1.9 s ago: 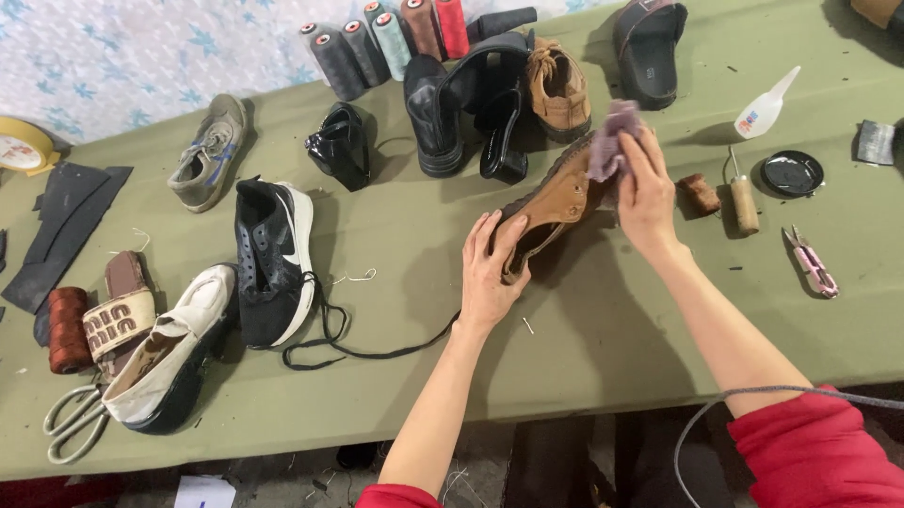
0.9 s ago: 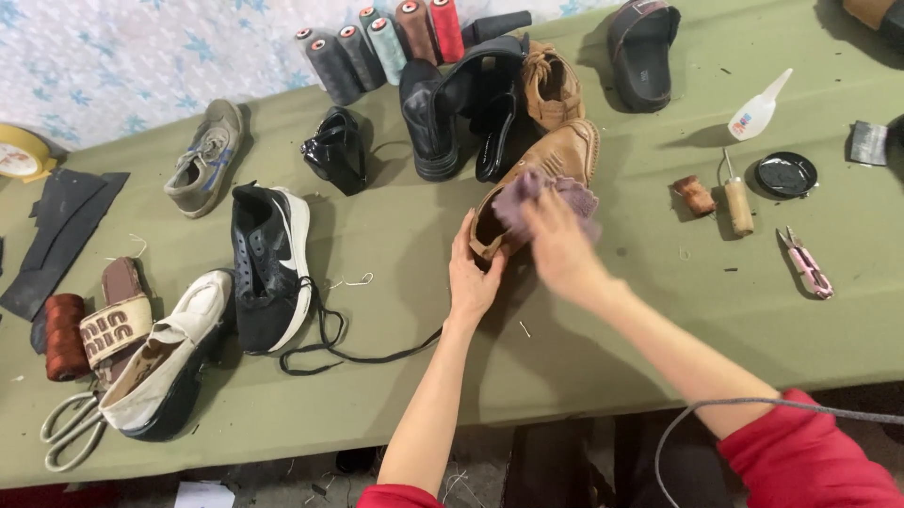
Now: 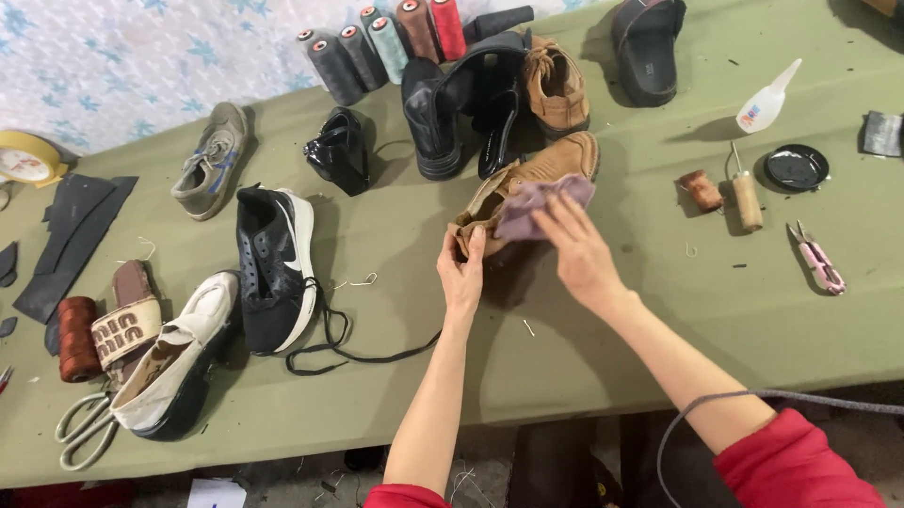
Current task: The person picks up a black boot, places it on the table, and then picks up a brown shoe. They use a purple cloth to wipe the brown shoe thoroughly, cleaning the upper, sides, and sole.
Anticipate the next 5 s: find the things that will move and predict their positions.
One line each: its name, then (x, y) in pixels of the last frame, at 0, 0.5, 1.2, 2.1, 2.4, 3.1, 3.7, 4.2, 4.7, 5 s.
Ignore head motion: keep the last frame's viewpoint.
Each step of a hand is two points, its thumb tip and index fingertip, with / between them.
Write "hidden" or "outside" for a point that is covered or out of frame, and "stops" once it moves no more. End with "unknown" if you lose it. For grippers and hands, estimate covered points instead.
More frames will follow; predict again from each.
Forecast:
brown leather shoe without laces: (534, 188) (531, 190) (531, 202) (555, 200) (567, 212) (562, 208) (545, 207) (533, 196) (517, 201) (526, 202)
purple cloth: (540, 206) (508, 227) (555, 197) (630, 157) (676, 163) (655, 168) (580, 177) (583, 181) (558, 148) (562, 177)
small worn brown spool: (699, 190) (699, 190) (699, 190) (699, 190) (719, 195) stops
left hand: (483, 231)/(472, 230) (468, 234)/(463, 222) (523, 263)/(478, 215) (518, 260)/(496, 218) (513, 252)/(524, 233) (502, 245)/(510, 226) (489, 257)/(500, 225) (509, 255)/(474, 219) stops
right hand: (561, 236)/(539, 213) (515, 259)/(492, 247) (568, 222)/(553, 199) (629, 207)/(633, 165) (658, 207)/(659, 166) (651, 199)/(646, 183) (586, 216)/(585, 183) (602, 223)/(588, 192) (558, 183)/(557, 157) (568, 220)/(557, 192)

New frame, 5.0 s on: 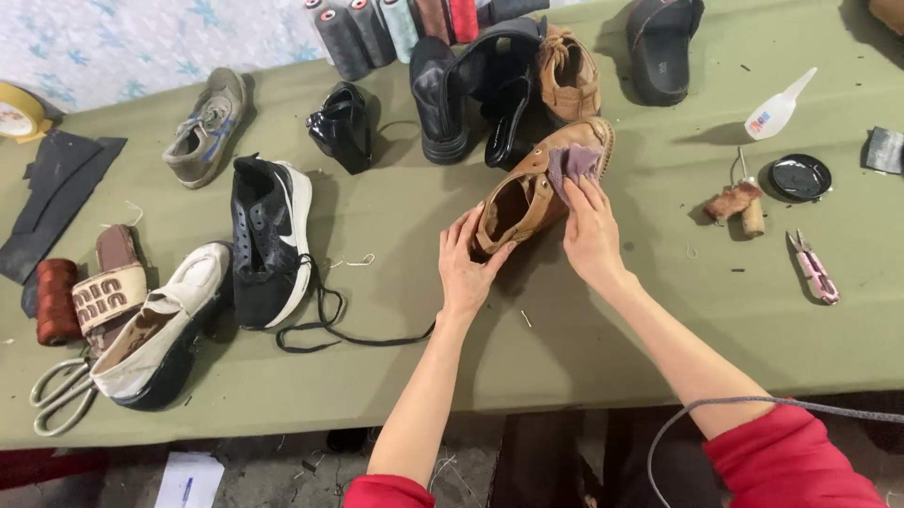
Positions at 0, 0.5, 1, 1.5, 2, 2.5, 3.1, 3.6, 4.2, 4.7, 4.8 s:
brown leather shoe without laces: (537, 190) (533, 183) (533, 188) (533, 191) (546, 189) (547, 207) (550, 205) (560, 198) (525, 215) (538, 209) (534, 208)
purple cloth: (573, 168) (540, 183) (560, 177) (570, 136) (600, 148) (566, 162) (621, 151) (535, 201) (552, 198) (640, 194) (579, 202)
left hand: (514, 242)/(479, 202) (502, 242)/(472, 202) (506, 239)/(473, 202) (505, 241)/(482, 203) (508, 245)/(493, 206) (512, 261)/(498, 222) (505, 242)/(471, 209) (504, 241)/(460, 206) (490, 250)/(446, 220) stops
right hand: (576, 213)/(567, 183) (565, 222)/(550, 190) (564, 225)/(549, 201) (565, 173)/(572, 140) (598, 195)/(609, 152) (567, 191)/(567, 159) (631, 194)/(617, 162) (543, 219)/(537, 193) (586, 219)/(560, 194) (639, 223)/(642, 179) (601, 227)/(589, 192)

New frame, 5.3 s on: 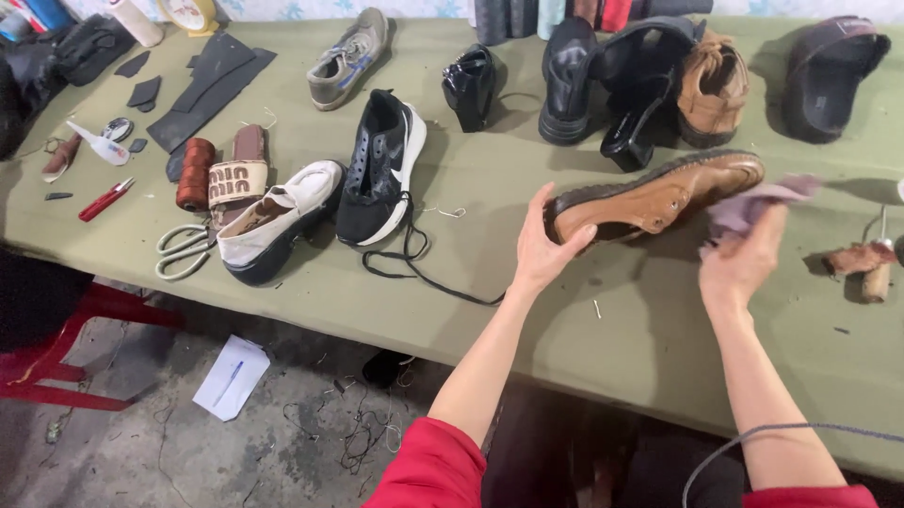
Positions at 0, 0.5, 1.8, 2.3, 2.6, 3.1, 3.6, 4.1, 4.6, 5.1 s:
brown leather shoe without laces: (653, 198) (647, 200) (673, 202) (669, 208) (675, 197) (680, 198) (630, 216) (638, 209) (642, 186) (631, 194)
purple cloth: (756, 207) (693, 198) (624, 217) (614, 226) (630, 217) (619, 220) (684, 197) (703, 184) (701, 195) (678, 203)
left hand: (593, 230)/(553, 184) (598, 231)/(551, 180) (584, 271)/(550, 194) (574, 275)/(545, 191) (583, 269)/(549, 190) (582, 267)/(548, 190) (593, 262)/(557, 188) (600, 248)/(560, 188) (580, 196)/(573, 205) (585, 183)/(587, 209)
right hand: (742, 247)/(778, 197) (705, 237)/(709, 186) (602, 263)/(567, 240) (590, 271)/(556, 246) (628, 262)/(589, 230) (602, 263)/(564, 236) (697, 234)/(660, 198) (716, 228)/(692, 177) (726, 227)/(712, 191) (646, 246)/(658, 201)

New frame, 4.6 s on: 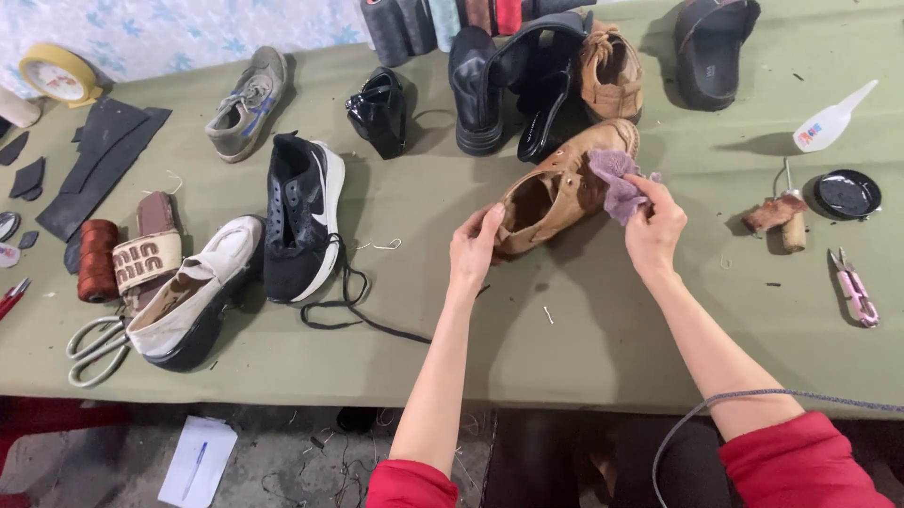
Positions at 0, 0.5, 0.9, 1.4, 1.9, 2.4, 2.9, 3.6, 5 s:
brown leather shoe without laces: (562, 188) (554, 197) (570, 182) (566, 184) (572, 177) (560, 187) (563, 196) (568, 194) (610, 214)
purple cloth: (620, 183) (599, 198) (538, 226) (540, 231) (535, 227) (587, 194) (600, 181) (624, 146) (746, 167)
left hand: (505, 209)/(502, 217) (507, 196)/(517, 218) (503, 190)/(521, 219) (496, 192)/(512, 219) (496, 196)/(510, 225) (501, 194)/(515, 219) (514, 202)/(520, 220) (517, 206)/(522, 213) (547, 264)/(539, 200)
right hand: (649, 209)/(629, 179) (580, 244)/(580, 199) (517, 273)/(500, 245) (533, 259)/(522, 247) (528, 257)/(524, 245) (573, 224)/(574, 210) (593, 201)/(598, 191) (647, 158)/(647, 142) (740, 174)/(725, 162)

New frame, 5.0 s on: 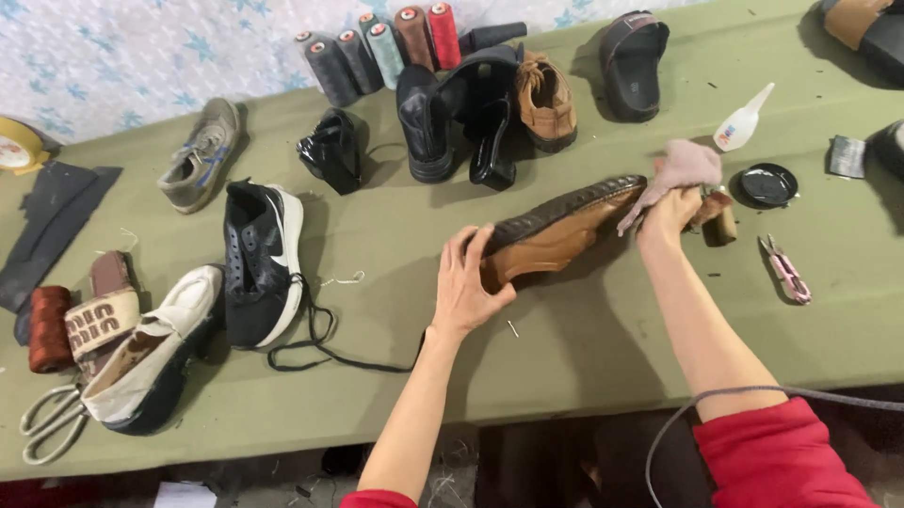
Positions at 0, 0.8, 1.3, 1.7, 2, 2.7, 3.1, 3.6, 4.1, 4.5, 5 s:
brown leather shoe without laces: (558, 233) (534, 228) (533, 214) (521, 213) (521, 207) (505, 201) (497, 204) (509, 196) (503, 188) (512, 194) (509, 200)
purple cloth: (678, 175) (621, 162) (644, 193) (546, 158) (558, 159) (552, 136) (546, 140) (546, 187) (525, 171) (528, 215) (569, 143)
left hand: (507, 286)/(490, 226) (504, 280)/(453, 222) (494, 256)/(445, 224) (491, 245)/(447, 227) (491, 235)/(443, 221) (493, 250)/(451, 215) (489, 245)/(450, 214) stops
right hand: (673, 183)/(660, 172) (639, 168)/(657, 159) (612, 208)/(623, 195) (564, 190)/(573, 148) (555, 214)/(566, 175) (565, 161)/(574, 121) (543, 185)/(552, 143) (549, 216)/(547, 199) (502, 211)/(516, 193) (532, 246)/(529, 234) (551, 174)/(576, 135)

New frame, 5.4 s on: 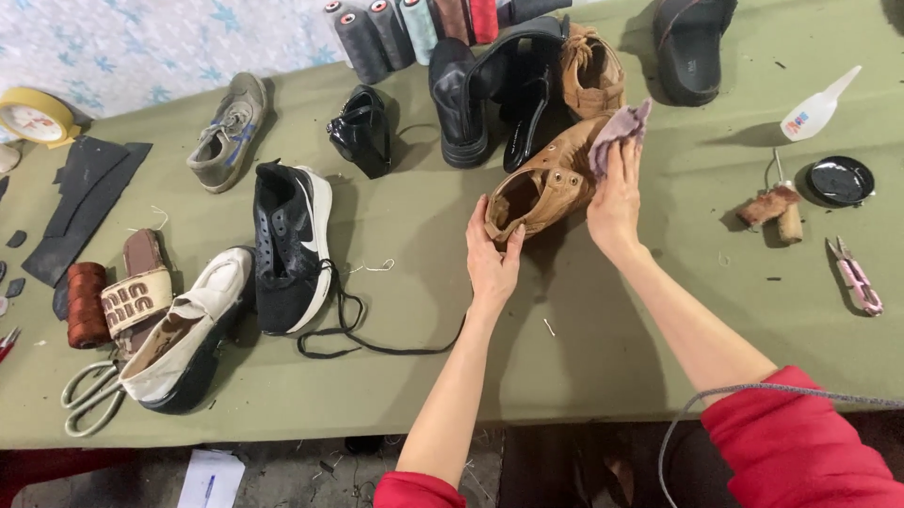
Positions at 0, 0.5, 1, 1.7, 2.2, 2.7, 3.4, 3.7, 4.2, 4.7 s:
brown leather shoe without laces: (548, 186) (558, 174) (570, 179) (566, 179) (560, 189) (572, 175) (570, 179) (553, 191) (568, 185) (570, 182)
purple cloth: (617, 134) (562, 196) (520, 214) (514, 220) (590, 202) (549, 200) (533, 202) (577, 183) (507, 233) (530, 211)
left hand: (522, 229)/(484, 199) (519, 230)/(481, 199) (506, 231)/(481, 196) (491, 221)/(483, 198) stops
right hand: (607, 184)/(614, 145) (557, 241)/(551, 204) (531, 260)/(525, 241) (521, 247)/(527, 239) (588, 226)/(603, 212) (554, 223)/(560, 204) (538, 229)/(534, 207) (577, 208)/(581, 186) (527, 248)/(523, 244) (541, 235)/(537, 220)

